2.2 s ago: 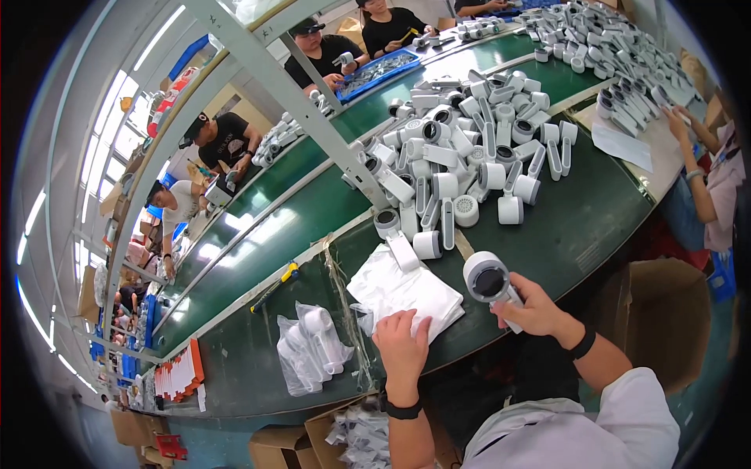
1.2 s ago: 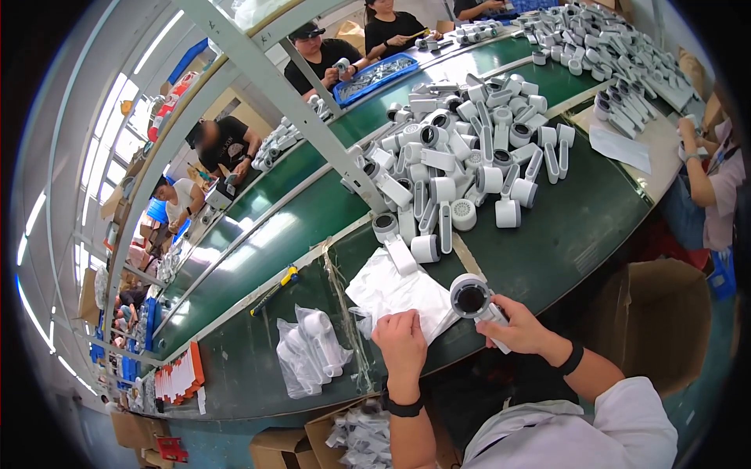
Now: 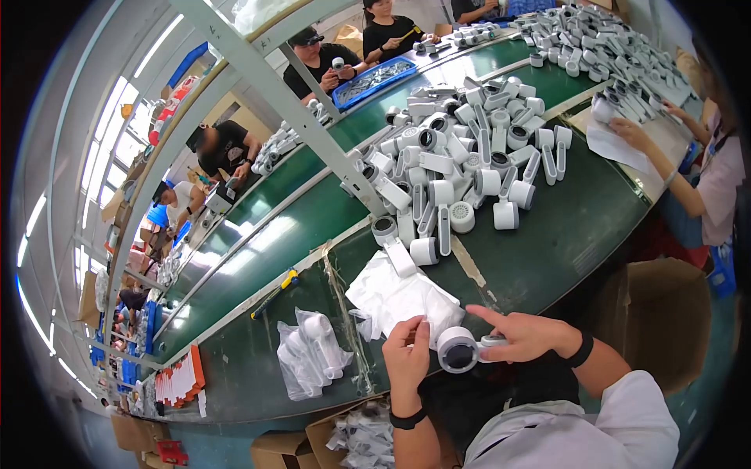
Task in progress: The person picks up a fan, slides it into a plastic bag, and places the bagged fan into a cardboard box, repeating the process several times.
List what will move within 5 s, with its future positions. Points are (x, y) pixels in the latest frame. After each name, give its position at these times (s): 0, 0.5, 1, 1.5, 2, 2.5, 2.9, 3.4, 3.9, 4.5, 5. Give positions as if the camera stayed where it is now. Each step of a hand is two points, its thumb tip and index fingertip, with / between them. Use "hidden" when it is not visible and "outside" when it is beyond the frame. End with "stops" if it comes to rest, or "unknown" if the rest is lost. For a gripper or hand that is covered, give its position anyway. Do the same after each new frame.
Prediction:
white handheld fan: (467, 348) (449, 323) (453, 298) (405, 333) (264, 393) (282, 368) (282, 372) (288, 372) (288, 370) hidden hidden
bunch of bagged fans: (310, 353) (310, 353) (310, 353) (310, 353) (310, 353) (310, 353) (309, 352) (310, 352) (309, 352) (311, 468) outside
clear plastic bag: (417, 307) (423, 314) (453, 303) (414, 331) (264, 393) (282, 369) (283, 372) (289, 372) (288, 370) hidden hidden
left hand: (424, 322)/(421, 317) (427, 333)/(425, 329) (464, 354)/(461, 348) (431, 357)/(428, 335) (291, 410)/(275, 409) (294, 377)/(277, 380) (342, 359)/(310, 351) (335, 363)/(320, 358) (333, 360)/(321, 360) outside outside
right hand: (485, 356)/(470, 309) (463, 336)/(456, 304) (460, 313)/(452, 298) (465, 325)/(453, 316) (459, 340)/(456, 332) (465, 333)/(466, 331) (466, 337)/(467, 336) (467, 339)/(468, 339) (472, 333)/(472, 332) (480, 327)/(480, 328) (490, 311)/(491, 310)

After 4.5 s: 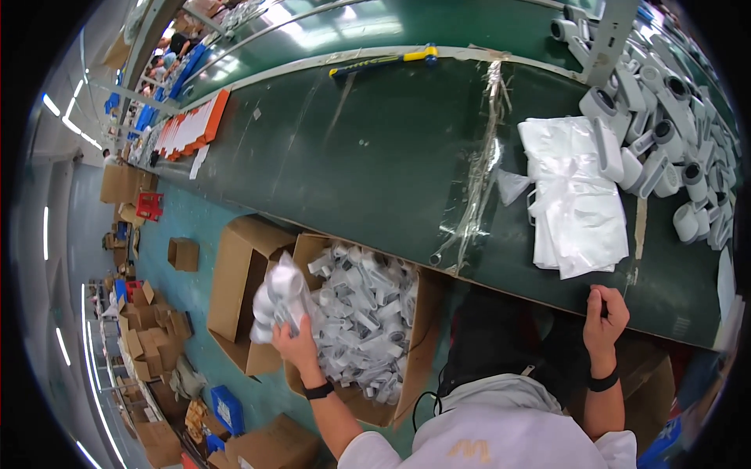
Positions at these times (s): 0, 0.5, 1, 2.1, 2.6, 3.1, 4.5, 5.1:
bunch of bagged fans: (283, 300) (354, 368) (372, 372) hidden hidden hidden hidden hidden
white handheld fan: (604, 135) (604, 135) (604, 135) (604, 135) (604, 129) (607, 126) (637, 237) (641, 303)
left hand: (306, 319)/(291, 322) (363, 379)/(360, 386) (378, 377)/(381, 383) (468, 219)/(464, 213) (465, 219)/(460, 213) (580, 254)/(585, 245) (568, 214)/(568, 209) (586, 248)/(580, 231)
right hand: (596, 291)/(594, 291) (608, 282)/(607, 280) (608, 275)/(607, 273) (693, 264)/(703, 250) (602, 168)/(612, 153) (628, 154)/(616, 156) (619, 257)/(626, 241) (635, 330)/(647, 280)

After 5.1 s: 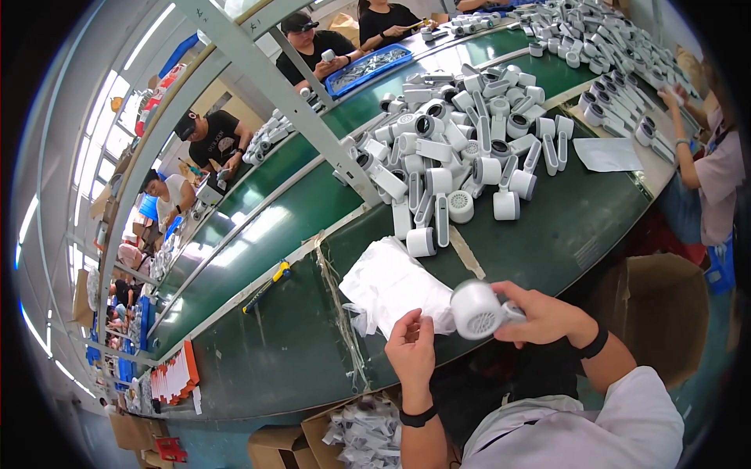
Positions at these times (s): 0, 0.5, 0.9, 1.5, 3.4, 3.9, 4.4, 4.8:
white handheld fan: (487, 311) (457, 319) (451, 317) (451, 311) (435, 295) (416, 319) (330, 339) (283, 356)
clear plastic bag: (400, 290) (403, 291) (400, 296) (415, 303) (435, 300) (414, 317) (333, 341) (282, 357)
left hand: (426, 317)/(417, 310) (427, 331)/(421, 319) (427, 330)/(427, 316) (464, 341)/(467, 326) (449, 353)/(436, 344) (437, 343)/(423, 319) (368, 359)/(348, 349) (306, 370)/(283, 373)
right hand: (495, 331)/(488, 289) (473, 333)/(459, 299) (464, 334)/(462, 298) (461, 324)/(456, 280) (443, 306)/(430, 291) (433, 329)/(429, 313) (448, 342)/(446, 334) (463, 318)/(463, 317)

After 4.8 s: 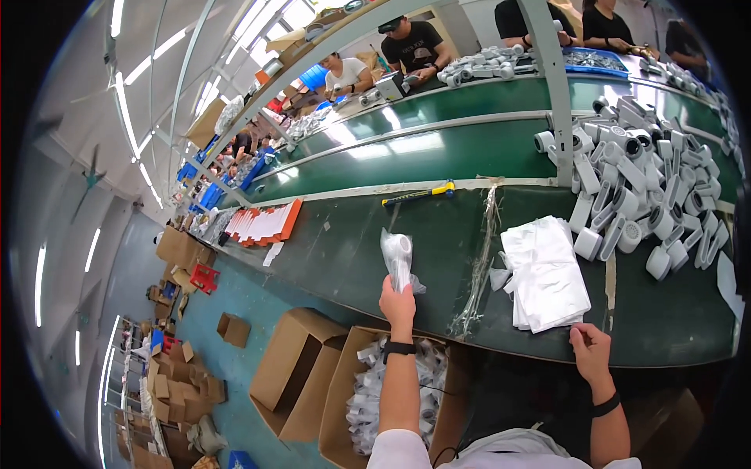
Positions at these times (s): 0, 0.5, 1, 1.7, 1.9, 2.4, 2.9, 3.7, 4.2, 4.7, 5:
white handheld fan: (399, 260) (418, 258) stops
white handheld fan: (617, 223) (617, 223) (617, 223) (622, 222) (622, 225) (627, 300) (617, 312) (611, 312) (610, 274) (610, 344) (583, 340)
clear plastic bag: (399, 260) (418, 258) stops
clear plastic bag: hidden (549, 274) (549, 274) (549, 274) (549, 274) (549, 274) (551, 271) (554, 270) (558, 270) (564, 270) (564, 277)
left hand: (410, 284)/(388, 274) (474, 296)/(467, 289) (483, 301)/(480, 296) (486, 301)/(484, 296) (488, 300)/(485, 295) (554, 318)/(553, 306) (545, 302)/(544, 297) (548, 296)/(547, 288) (550, 302)/(548, 296) (559, 305)/(558, 301) (552, 310)/(552, 305)
right hand: (574, 330)/(573, 329) (576, 331)/(576, 328) (679, 262)/(681, 246) (606, 237)/(617, 256) (622, 246)/(623, 257) (617, 341)/(622, 304) (604, 339)/(604, 319) (582, 342)/(592, 322) (584, 302)/(602, 285) (604, 371)/(610, 331) (588, 361)/(591, 315)

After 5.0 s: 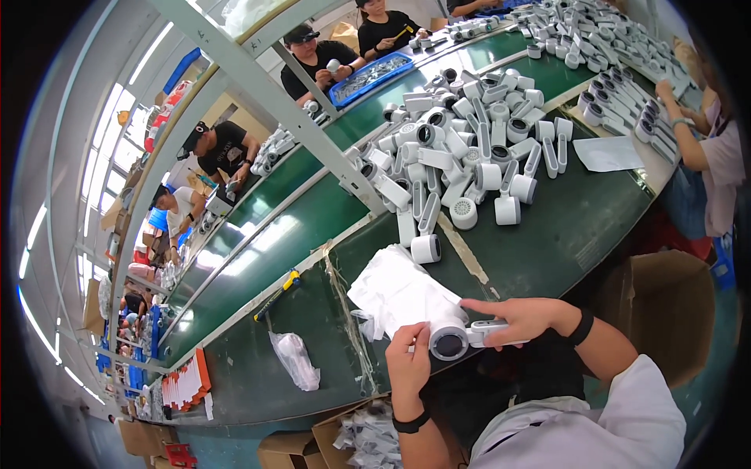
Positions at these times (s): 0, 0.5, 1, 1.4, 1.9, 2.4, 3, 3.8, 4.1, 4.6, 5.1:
white handheld fan: (462, 338) (449, 323) (450, 309) (396, 337) (276, 384) (290, 367) stops
white handheld fan: (507, 200) (507, 200) (507, 200) (507, 200) (507, 200) (507, 200) (508, 202) (487, 287) (475, 346) (459, 334) (459, 322)
clear plastic bag: (410, 300) (418, 308) (450, 311) (404, 338) (273, 385) (290, 367) stops
clear plastic bag: hidden hidden hidden hidden (405, 298) (405, 298) (405, 298) (403, 296) (406, 297) (406, 302) (437, 316)
left hand: (424, 329)/(422, 324) (443, 336)/(443, 331) (451, 351)/(441, 337) (429, 357)/(423, 336) (299, 402)/(284, 402) (312, 380)/(294, 381) (428, 325)/(420, 321) (418, 321)/(415, 319) (425, 325)/(420, 323) (426, 336)/(423, 333) (475, 355)/(474, 349)
right hand: (489, 343)/(467, 304) (468, 340)/(462, 307) (469, 328)/(463, 301) (458, 327)/(452, 319) (463, 337)/(462, 332) (480, 308)/(477, 301) (518, 193)/(508, 185) (499, 295)/(497, 279) (488, 352)/(480, 318) (471, 339)/(459, 313) (463, 332)/(459, 296)

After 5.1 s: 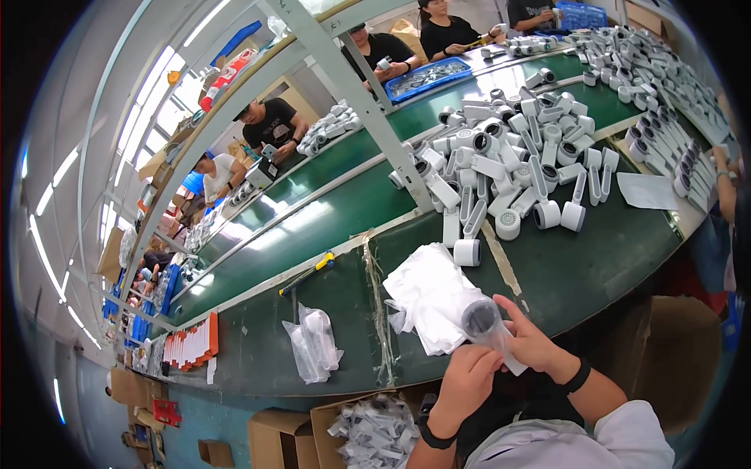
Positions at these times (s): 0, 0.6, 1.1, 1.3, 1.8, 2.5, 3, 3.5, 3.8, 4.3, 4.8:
white handheld fan: (488, 328) (472, 327) (437, 333) (436, 335) (484, 333) (428, 333) (381, 349) (276, 375) (294, 358) stops
clear plastic bag: (469, 319) (468, 320) (445, 334) (444, 333) (481, 329) (433, 331) (394, 349) (275, 375) (294, 358) stops
left hand: (499, 363)/(500, 355) (476, 350)/(470, 330) (462, 359)/(464, 338) (454, 355)/(450, 337) (485, 366)/(479, 345) (461, 369)/(451, 348) (411, 387)/(396, 367) (297, 390)/(282, 387) (311, 379)/(294, 375) (387, 357)/(380, 351) (398, 350)/(397, 349)
right hand: (491, 338)/(492, 304) (483, 334)/(480, 315) (498, 328)/(494, 319) (507, 343)/(501, 335) (476, 333)/(479, 289) (475, 356)/(474, 346) (486, 358)/(487, 352) (497, 343)/(497, 341) (498, 342)/(499, 340) (515, 331)/(515, 327) (592, 203)/(582, 185)

